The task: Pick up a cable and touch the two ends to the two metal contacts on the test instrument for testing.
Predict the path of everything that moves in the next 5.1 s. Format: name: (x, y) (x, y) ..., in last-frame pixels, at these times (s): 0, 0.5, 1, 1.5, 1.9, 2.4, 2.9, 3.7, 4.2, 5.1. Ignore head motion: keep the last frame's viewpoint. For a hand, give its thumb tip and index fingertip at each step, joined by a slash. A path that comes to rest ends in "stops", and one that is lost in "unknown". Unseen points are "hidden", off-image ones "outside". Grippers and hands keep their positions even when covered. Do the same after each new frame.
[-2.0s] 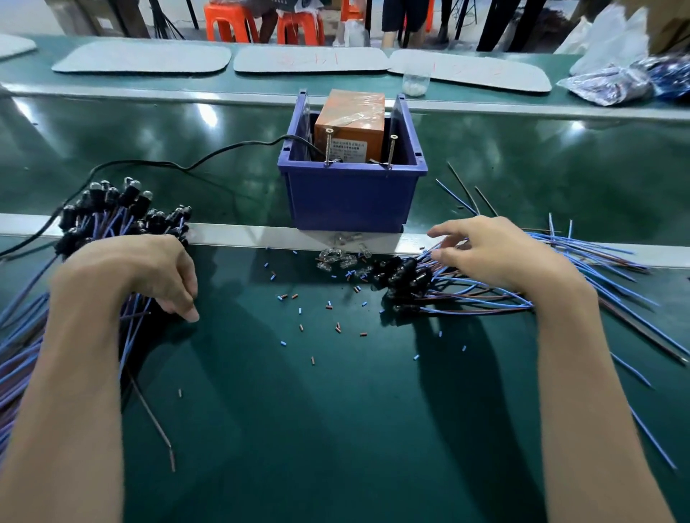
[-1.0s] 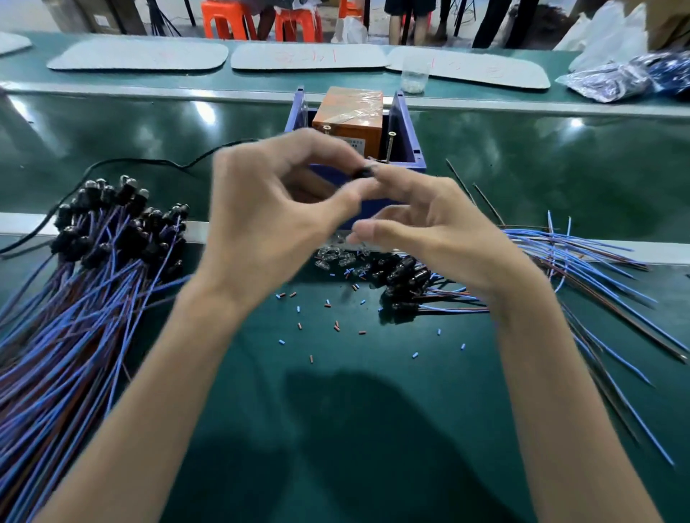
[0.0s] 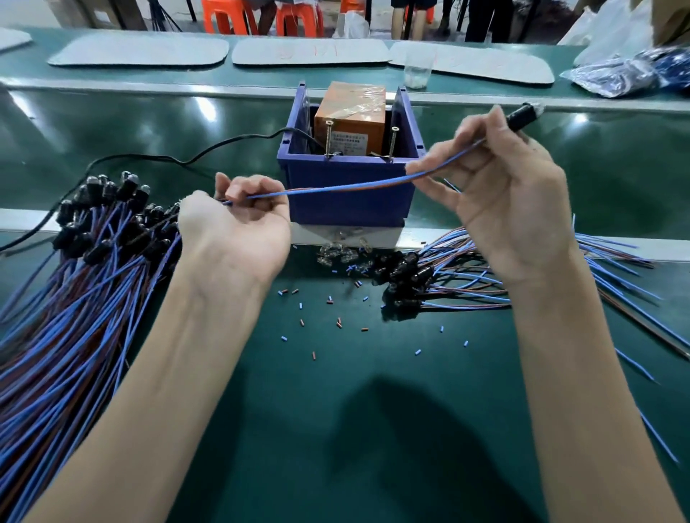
blue and brown cable with black bulb socket: (356, 187) (413, 228) (434, 308) (427, 308) (417, 301) (406, 293) (412, 298) (410, 293) (412, 304) (420, 280)
left hand: (217, 192)/(221, 167) (201, 147)/(217, 158) (407, 213)/(394, 246) (399, 204)/(391, 244) (388, 199)/(380, 243) (382, 196)/(367, 244) (378, 190)/(368, 234) (369, 181)/(372, 228) (344, 176)/(368, 184) (295, 193)/(310, 171)
right hand: (482, 118)/(458, 145) (495, 126)/(496, 144) (435, 159)/(419, 162) (408, 191)/(410, 184) (405, 197)/(406, 188) (401, 193)/(406, 180) (396, 185)/(395, 203) (395, 186)/(400, 196) (390, 165)/(379, 192) (435, 156)/(439, 166)

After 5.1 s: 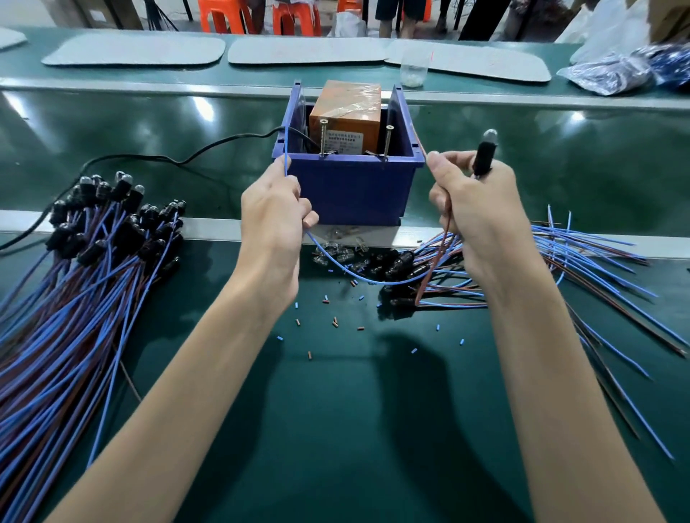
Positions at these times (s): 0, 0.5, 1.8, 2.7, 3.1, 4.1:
blue and brown cable with black bulb socket: (415, 278) (407, 272) stops
right hand: (430, 154)/(433, 163) (446, 174)/(441, 142) (431, 180)/(408, 161) (436, 179)/(419, 173) (438, 175)/(424, 173) (433, 177)/(417, 175)

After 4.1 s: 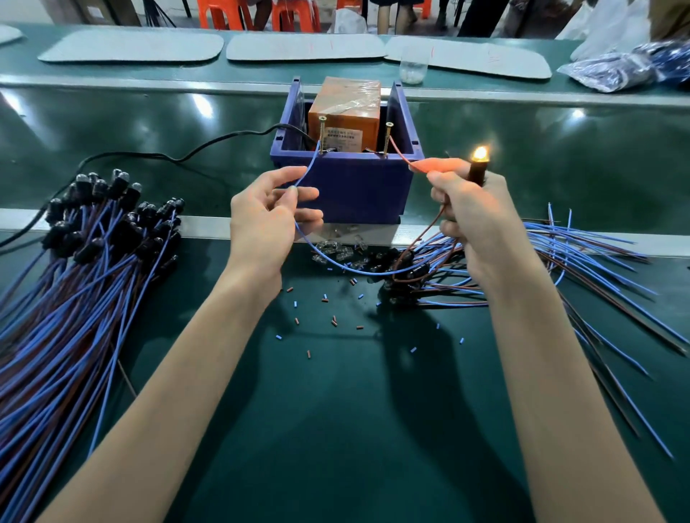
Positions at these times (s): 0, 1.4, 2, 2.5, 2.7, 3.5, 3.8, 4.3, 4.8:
blue and brown cable with black bulb socket: (410, 269) (449, 195) (520, 163) (440, 239) hidden hidden hidden hidden hidden
left hand: (287, 191)/(304, 172) (289, 180)/(296, 163) (292, 183)/(309, 180) (223, 230)/(207, 218) (219, 261)/(202, 239) (186, 243)/(181, 215) (177, 263)/(208, 244) (169, 284)/(197, 259) (173, 296)/(200, 278)
right hand: (431, 175)/(415, 173) (591, 107)/(531, 140) (458, 184)/(469, 168) (427, 256)/(413, 226) (421, 252)/(412, 227) (416, 245)/(413, 229) stops

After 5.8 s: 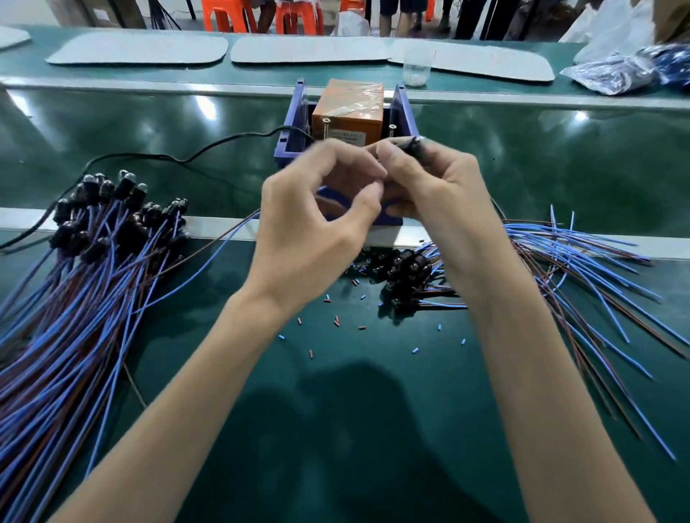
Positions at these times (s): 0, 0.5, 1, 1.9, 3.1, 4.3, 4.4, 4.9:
blue and brown cable with black bulb socket: (259, 212) (316, 208) (352, 199) (424, 299) (382, 276) (415, 260) stops
right hand: (378, 152)/(363, 160) (384, 169)/(369, 189) (534, 76)/(512, 133) (430, 151)/(421, 164) (393, 129)/(346, 184) (456, 164)/(442, 145) (454, 166)/(438, 146) (445, 166)/(422, 150)

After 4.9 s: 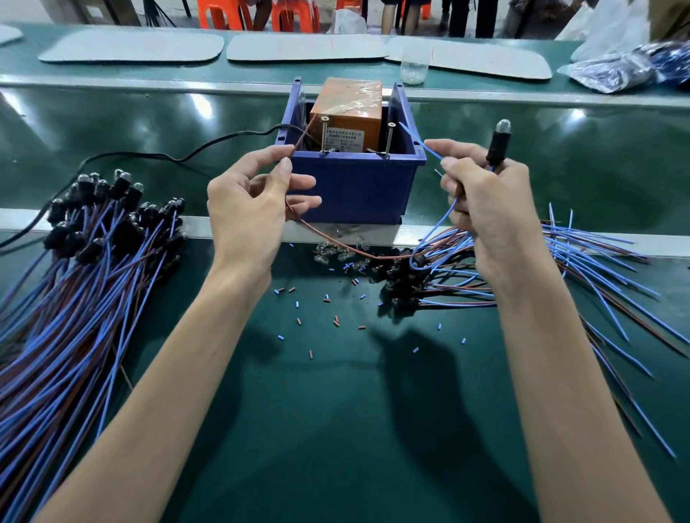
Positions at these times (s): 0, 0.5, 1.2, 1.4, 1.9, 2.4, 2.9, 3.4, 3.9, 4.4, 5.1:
left hand: (284, 162)/(295, 148) (288, 164)/(300, 154) (293, 170)/(305, 160) (285, 172)/(297, 163) (294, 177)/(307, 166) (297, 180)/(313, 167) (281, 176)/(295, 164) (295, 174)/(311, 164) (294, 174)/(311, 164) (296, 177)/(314, 166) (309, 183)/(327, 176)
right hand: (445, 164)/(422, 148) (436, 168)/(413, 153) (427, 172)/(405, 155) (427, 171)/(406, 156) (427, 173)/(405, 158) (422, 177)/(400, 165) (438, 176)/(416, 158) (432, 174)/(411, 159) (430, 174)/(407, 164) (432, 174)/(416, 174) (429, 178)/(406, 166)

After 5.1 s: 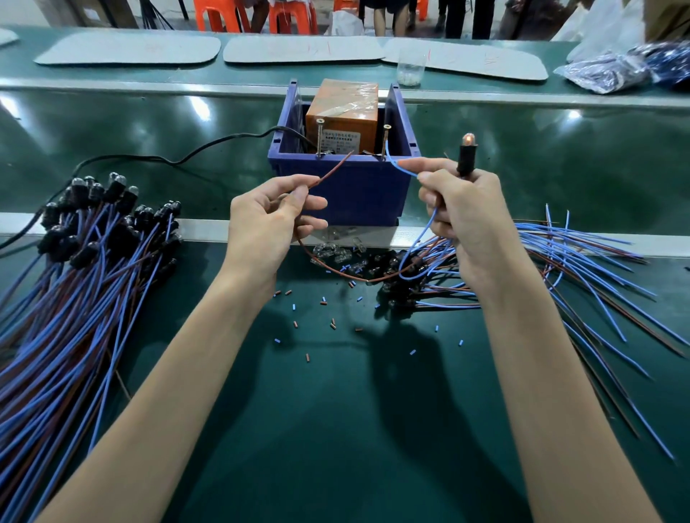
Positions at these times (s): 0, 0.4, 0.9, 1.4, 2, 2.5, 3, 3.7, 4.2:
blue and brown cable with black bulb socket: (401, 271) (400, 278) (427, 247) (433, 247) (438, 247) hidden hidden hidden hidden
blue and brown cable with black bulb socket: hidden hidden hidden hidden hidden hidden hidden (164, 280) (197, 278)
left hand: (302, 186)/(319, 179) (320, 195)/(336, 187) (310, 175)/(338, 173) (359, 216)/(369, 241) (355, 220)/(365, 241) (190, 234)/(165, 234) (192, 256)/(177, 256) (385, 195)/(382, 189) (388, 174)/(396, 256)
right hand: (422, 180)/(398, 168) (420, 171)/(393, 167) (545, 104)/(481, 155) unknown

